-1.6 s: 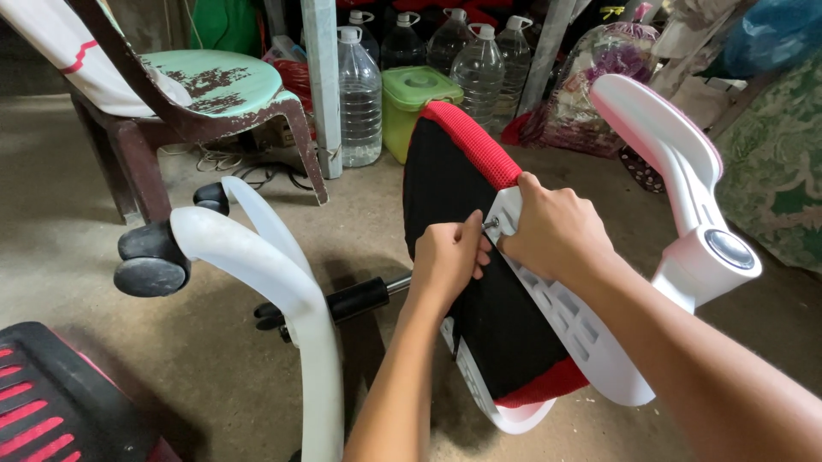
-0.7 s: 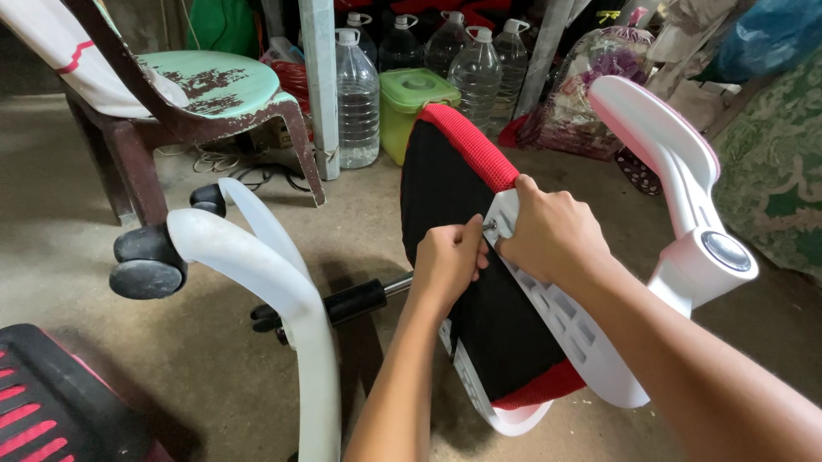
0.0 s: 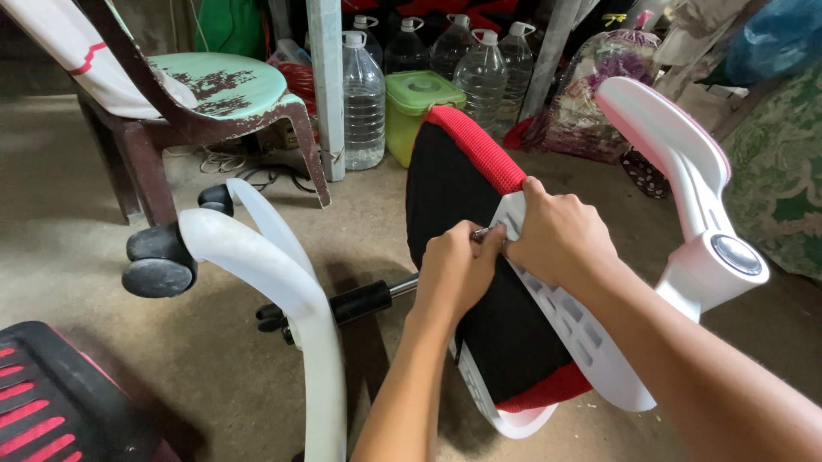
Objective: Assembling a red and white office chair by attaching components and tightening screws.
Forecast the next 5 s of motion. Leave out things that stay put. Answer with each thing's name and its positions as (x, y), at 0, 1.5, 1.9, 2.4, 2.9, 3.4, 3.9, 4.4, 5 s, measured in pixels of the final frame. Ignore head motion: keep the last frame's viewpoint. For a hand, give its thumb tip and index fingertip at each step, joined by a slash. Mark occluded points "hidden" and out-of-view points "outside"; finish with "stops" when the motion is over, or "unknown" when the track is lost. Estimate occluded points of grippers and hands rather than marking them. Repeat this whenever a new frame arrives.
ratchet wrench with black and red handle: hidden hidden hidden (415, 437) (415, 437) outside (427, 398) (477, 320) (476, 309)
white armrest with pink pad: (681, 293) (683, 293) (688, 285) (673, 317) (665, 311) stops
left hand: (496, 226)/(486, 243) (488, 224)/(485, 260) (491, 232)/(483, 242) (456, 336)/(452, 361) (400, 446)/(399, 437) outside/(413, 442) (408, 368)/(421, 368) (446, 259)/(477, 255) (469, 248)/(458, 253)
right hand: (517, 250)/(534, 185) (510, 261)/(539, 183) (514, 261)/(540, 185) (455, 288)/(449, 229) (430, 338)/(443, 328) (465, 374)/(477, 359) (475, 335)/(473, 312) (454, 284)/(451, 311) (463, 269)/(445, 269)

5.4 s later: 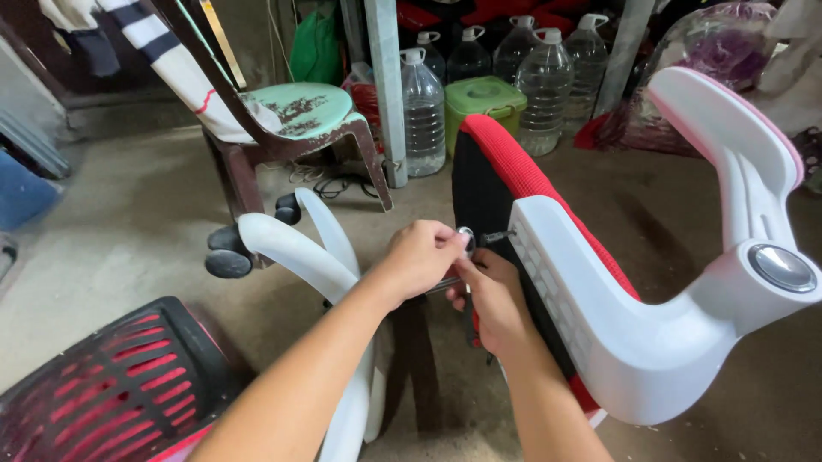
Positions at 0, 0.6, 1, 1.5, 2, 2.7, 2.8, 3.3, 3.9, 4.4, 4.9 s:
ratchet wrench with black and red handle: (467, 282) (503, 279) (499, 276) (508, 271) (508, 265) (509, 270) (514, 264) (528, 273) (530, 286) (501, 282) (529, 272)
left hand: (466, 239)/(460, 247) (479, 238)/(487, 231) (467, 245)/(479, 232) (483, 233)/(483, 226) (481, 233)/(485, 230) (479, 236)/(488, 231) (477, 236)/(490, 231) (484, 227)/(496, 225) (481, 231)/(498, 227) (484, 242)/(498, 227) (494, 223)/(505, 226)
right hand: (461, 252)/(450, 261) (485, 258)/(466, 268) (482, 258)/(481, 289) (486, 252)/(475, 269) (489, 256)/(486, 278) (496, 278)/(504, 266) (497, 292)/(513, 259) (514, 299)/(524, 276) (519, 319)/(526, 310) (489, 306)/(503, 308) (533, 304)/(550, 287)

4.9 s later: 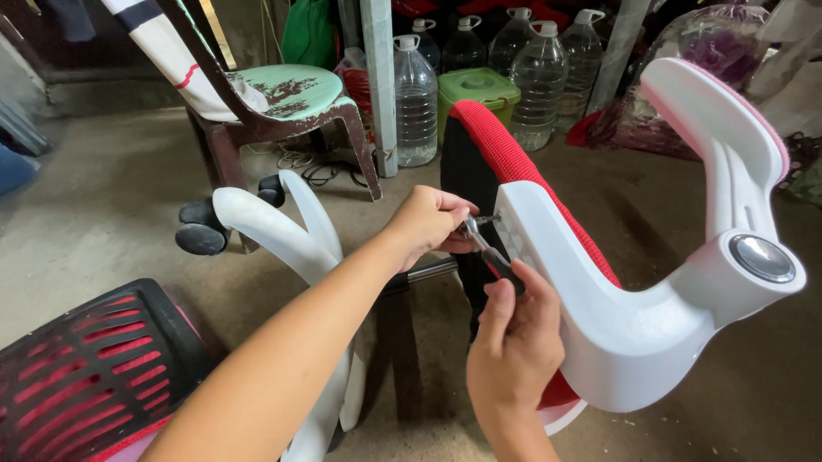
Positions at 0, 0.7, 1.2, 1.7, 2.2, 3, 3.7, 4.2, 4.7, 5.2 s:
ratchet wrench with black and red handle: (489, 254) (478, 261) (468, 279) (478, 246) (475, 277) (478, 281) (473, 277) (485, 252) (478, 278) (482, 274)
left hand: (467, 209)/(479, 213) (466, 205)/(476, 211) (473, 221)/(477, 210) (467, 198)/(473, 212) (479, 204)/(477, 204) (479, 209)/(481, 204) (483, 213)/(477, 202) (475, 193)/(478, 213) (483, 205)/(484, 206) (468, 206)/(469, 238)
right hand: (498, 289)/(516, 272) (478, 291)/(493, 280) (472, 308)/(487, 302) (477, 271)/(500, 248) (468, 306)/(486, 308) (472, 304)/(483, 296) (481, 305)/(482, 296) (485, 277)/(507, 257) (480, 314)/(488, 321) (486, 311)/(496, 317)

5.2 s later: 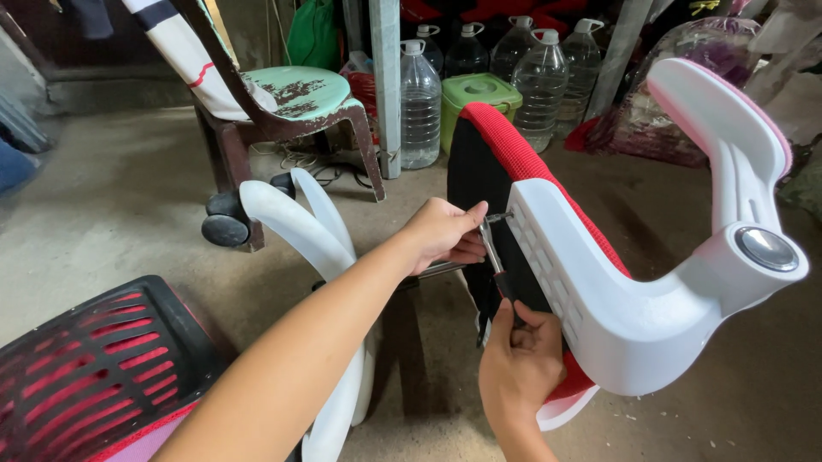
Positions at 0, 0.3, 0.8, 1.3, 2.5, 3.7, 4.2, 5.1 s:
ratchet wrench with black and red handle: (498, 271) (503, 235) (503, 265) (495, 272) (495, 271) (496, 273) (495, 226) (490, 262)
left hand: (485, 204)/(485, 236) (481, 197)/(486, 228) (493, 209)/(489, 236) (495, 209)/(488, 236) (495, 204)/(488, 236) (506, 208)/(481, 234) (493, 196)/(491, 230) (503, 218)/(482, 237)
right hand: (502, 307)/(511, 313) (502, 271)/(534, 237) (508, 296)/(525, 305) (484, 325)/(514, 307) (481, 317)/(512, 300) (485, 295)/(511, 293) (501, 248)/(512, 257) (481, 259)/(487, 270)

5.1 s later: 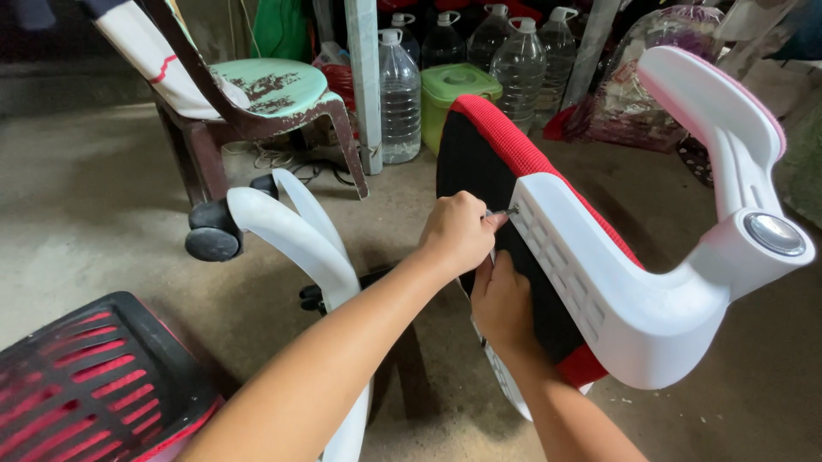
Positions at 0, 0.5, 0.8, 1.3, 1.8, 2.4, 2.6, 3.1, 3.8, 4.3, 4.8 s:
ratchet wrench with black and red handle: (492, 257) (502, 229) (499, 244) (490, 256) (503, 242) (501, 251) (499, 255) (499, 249) (499, 241) (503, 253) (499, 257)
left hand: (505, 212)/(483, 232) (499, 194)/(497, 229) (506, 204)/(489, 236) (500, 222)/(487, 228) (495, 194)/(500, 218) (504, 205)/(499, 218) (500, 208)/(499, 214) (493, 217)/(494, 219) (501, 194)/(499, 223) (499, 188)/(484, 222) (501, 196)/(485, 226)
right hand: (482, 255)/(489, 265) (521, 269)/(530, 274) (490, 252)/(502, 276) (479, 257)/(485, 260) (496, 255)/(517, 268) (487, 253)/(500, 271) (486, 256)/(494, 270) (466, 256)/(479, 248) (495, 254)/(510, 279) (494, 258)/(502, 274) (470, 257)/(478, 251)

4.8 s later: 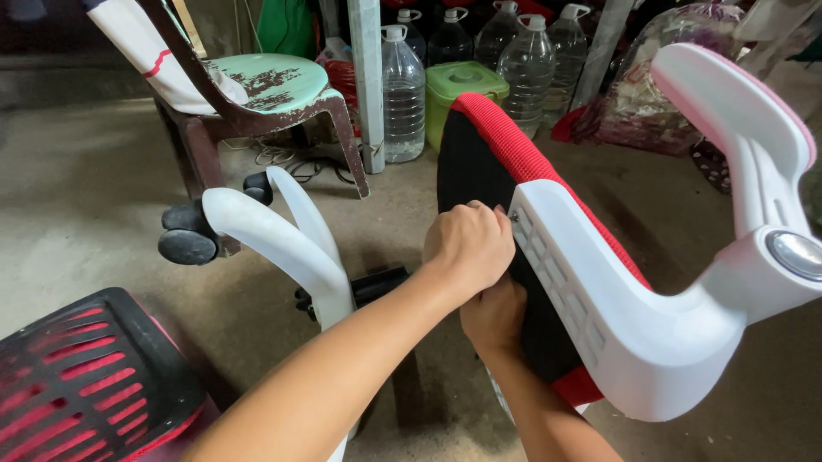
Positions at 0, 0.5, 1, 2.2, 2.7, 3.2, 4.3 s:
ratchet wrench with black and red handle: (500, 271) (496, 275) (496, 264) (484, 275) (490, 255) (487, 273) (493, 255)
right hand: (468, 270)/(478, 263) (485, 271)/(490, 279) (487, 280)/(504, 296) (471, 266)/(476, 271) (482, 277)/(498, 293) (477, 269)/(484, 277) (498, 281)/(513, 290)

